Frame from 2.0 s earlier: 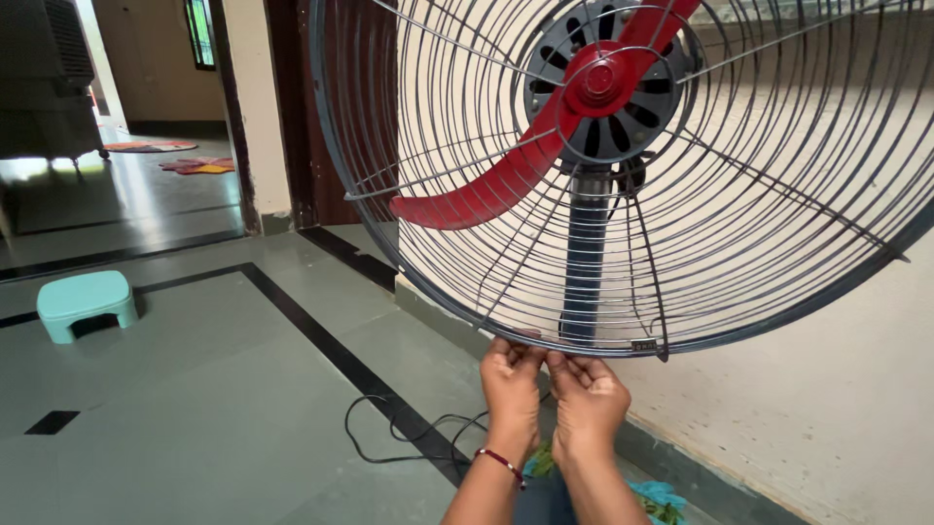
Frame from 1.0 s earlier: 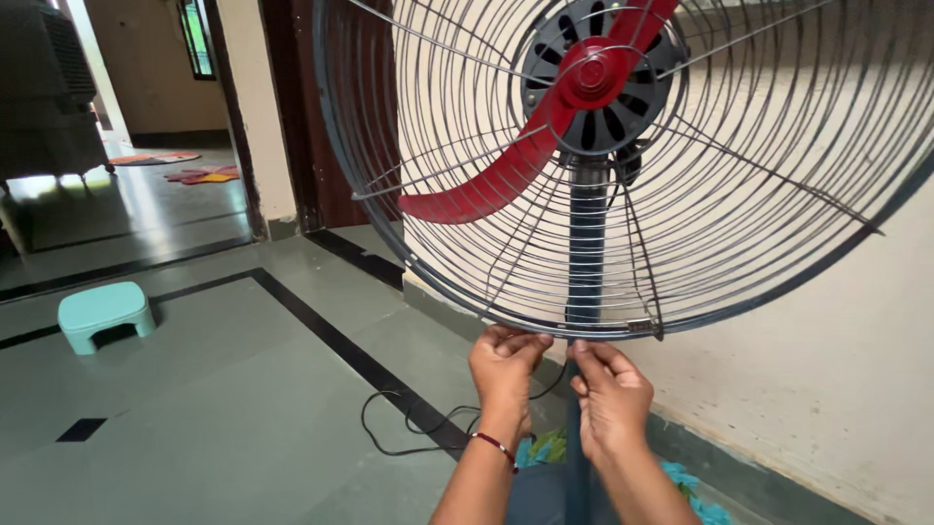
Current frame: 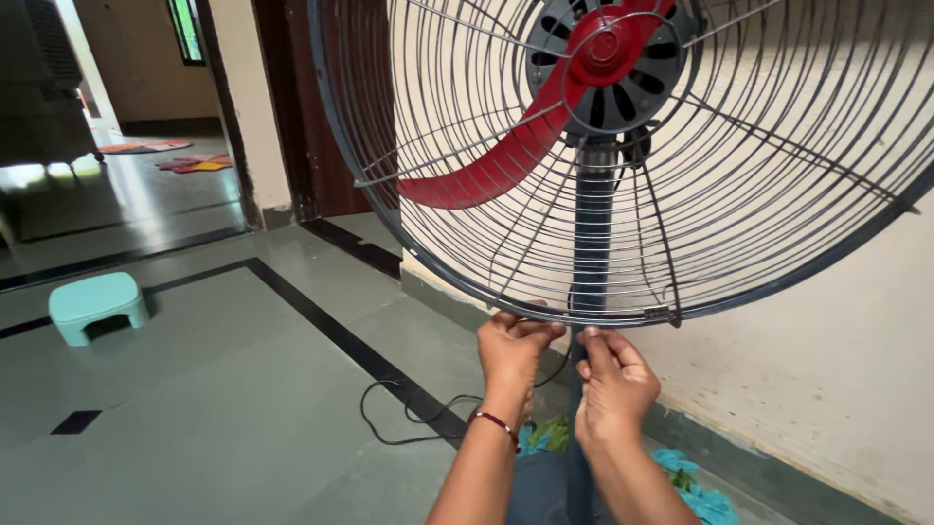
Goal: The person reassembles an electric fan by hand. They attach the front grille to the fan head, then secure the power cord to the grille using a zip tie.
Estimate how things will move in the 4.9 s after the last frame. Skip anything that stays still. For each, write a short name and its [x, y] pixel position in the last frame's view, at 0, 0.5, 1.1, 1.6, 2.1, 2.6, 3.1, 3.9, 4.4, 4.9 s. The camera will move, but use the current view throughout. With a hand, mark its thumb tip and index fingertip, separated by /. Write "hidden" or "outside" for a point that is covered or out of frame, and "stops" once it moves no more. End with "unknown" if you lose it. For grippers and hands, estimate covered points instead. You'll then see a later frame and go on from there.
right hand: [591, 331]/[594, 329] [589, 334]/[598, 329] [585, 335]/[591, 327] [583, 333]/[587, 322] [583, 333]/[589, 324] [575, 340]/[581, 333] [578, 332]/[580, 329] [571, 325]/[590, 334] [584, 335]/[587, 343] [572, 326]/[586, 318]

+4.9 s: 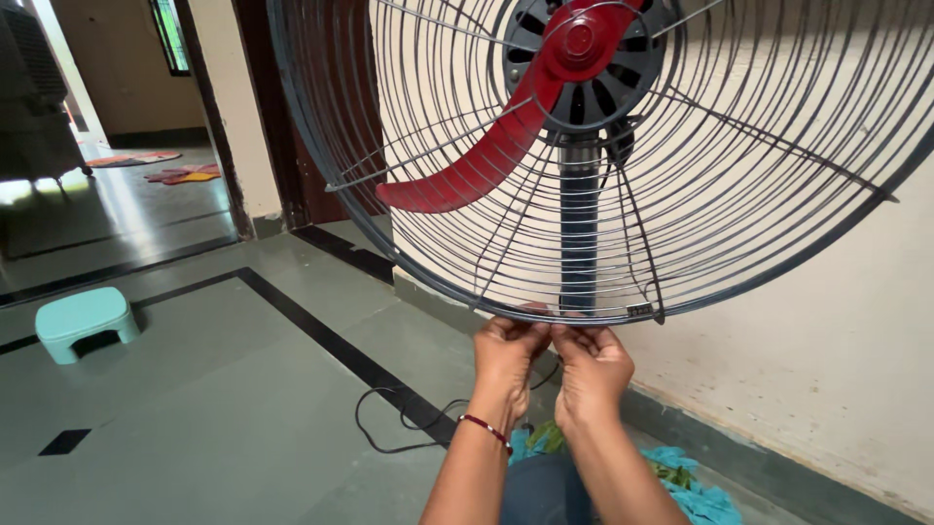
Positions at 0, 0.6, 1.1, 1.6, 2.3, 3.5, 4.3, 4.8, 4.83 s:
right hand: [556, 324]/[570, 316] [569, 353]/[564, 339] [579, 351]/[570, 342] [556, 388]/[551, 390] [577, 366]/[578, 354] [562, 325]/[585, 303] stops

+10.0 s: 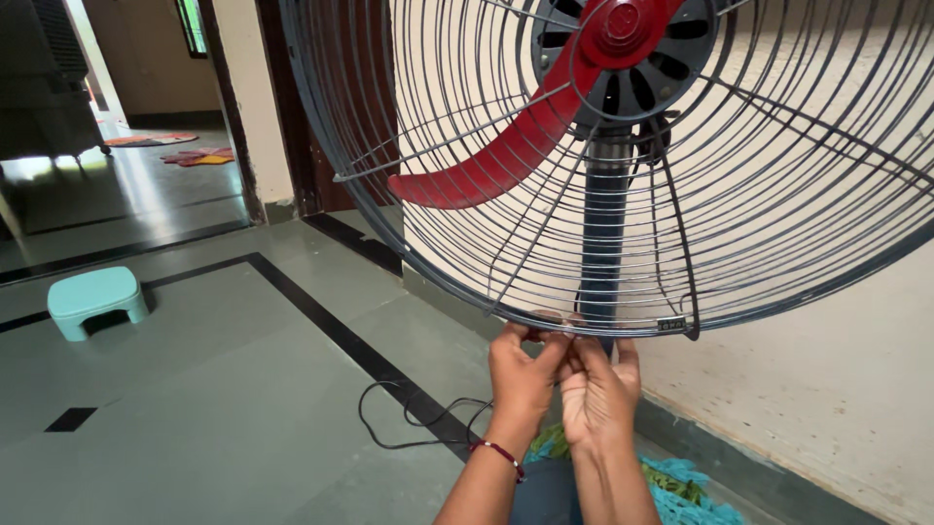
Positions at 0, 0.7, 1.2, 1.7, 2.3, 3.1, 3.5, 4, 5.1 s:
left hand: [566, 333]/[557, 326] [571, 333]/[563, 326] [571, 331]/[563, 325] [572, 332]/[566, 329] [576, 336]/[568, 329] [574, 335]/[568, 325] [572, 339]/[569, 329] [575, 331]/[581, 337] [571, 329]/[576, 336]
right hand: [580, 339]/[614, 310] [585, 333]/[603, 311] [583, 337]/[622, 316] [583, 342]/[620, 319] [589, 344]/[652, 333] [589, 342]/[695, 328] [589, 340]/[694, 329] [586, 345]/[690, 331] [583, 342]/[686, 329]

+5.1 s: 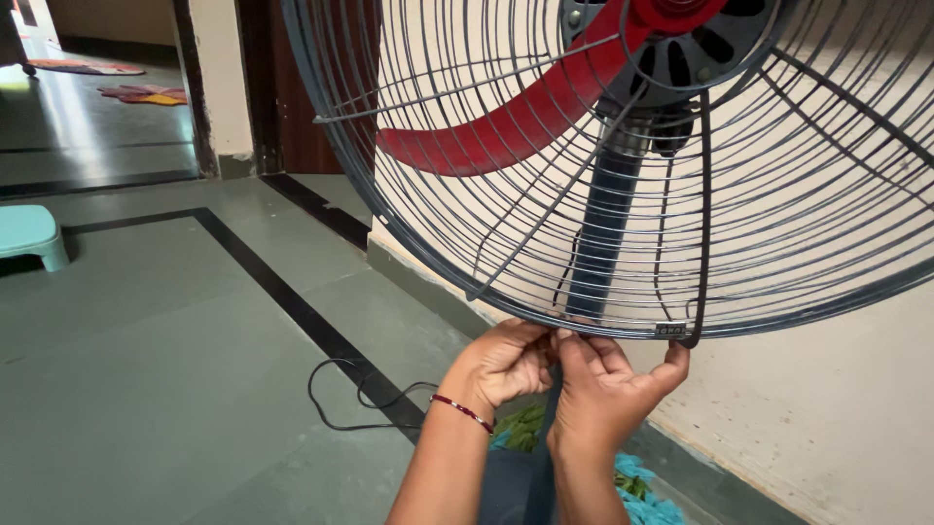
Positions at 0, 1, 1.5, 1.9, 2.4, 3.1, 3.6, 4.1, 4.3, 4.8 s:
left hand: [551, 318]/[555, 325] [561, 316]/[566, 320] [561, 321]/[574, 322] [562, 323]/[575, 333] [560, 322]/[567, 330] [568, 329]/[565, 339] [567, 323]/[565, 335] [561, 324]/[551, 341] [569, 321]/[562, 338] [561, 317]/[562, 327]

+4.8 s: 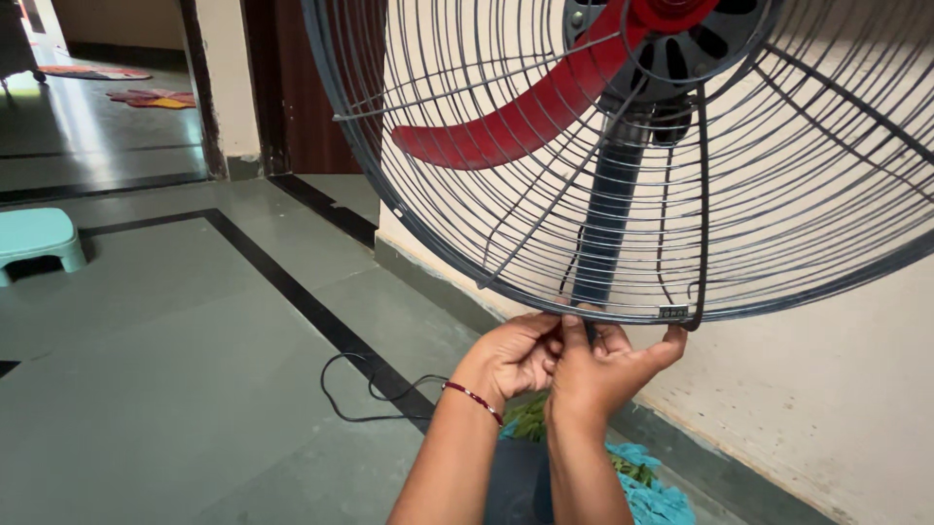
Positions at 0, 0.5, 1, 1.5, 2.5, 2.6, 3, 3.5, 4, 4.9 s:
round wire front fan grille: [696, 19] [696, 19] [696, 19] [696, 19] outside outside outside outside outside outside
left hand: [565, 312]/[566, 322] [538, 298]/[553, 316] [489, 280]/[567, 322] [636, 437]/[599, 443] outside outside outside outside outside unknown
right hand: [567, 314]/[670, 313] [568, 313]/[672, 310] [583, 325]/[681, 319] [735, 375]/[806, 368] outside outside outside outside outside unknown

